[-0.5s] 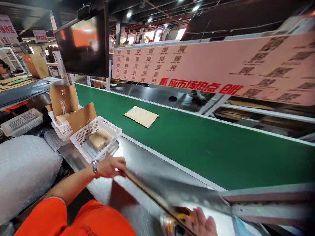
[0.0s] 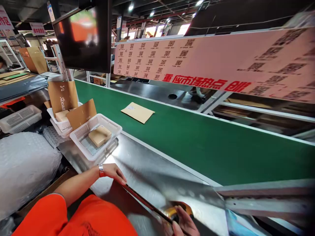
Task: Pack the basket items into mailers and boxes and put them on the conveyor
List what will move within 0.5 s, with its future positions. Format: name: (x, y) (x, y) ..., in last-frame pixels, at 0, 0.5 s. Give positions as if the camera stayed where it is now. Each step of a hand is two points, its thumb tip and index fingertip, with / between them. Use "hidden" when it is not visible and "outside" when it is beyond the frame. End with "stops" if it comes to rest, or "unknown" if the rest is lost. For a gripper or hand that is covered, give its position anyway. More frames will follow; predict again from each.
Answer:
brown cardboard box: (148, 204) (136, 193)
left hand: (127, 187)/(124, 184) (132, 177)/(133, 166)

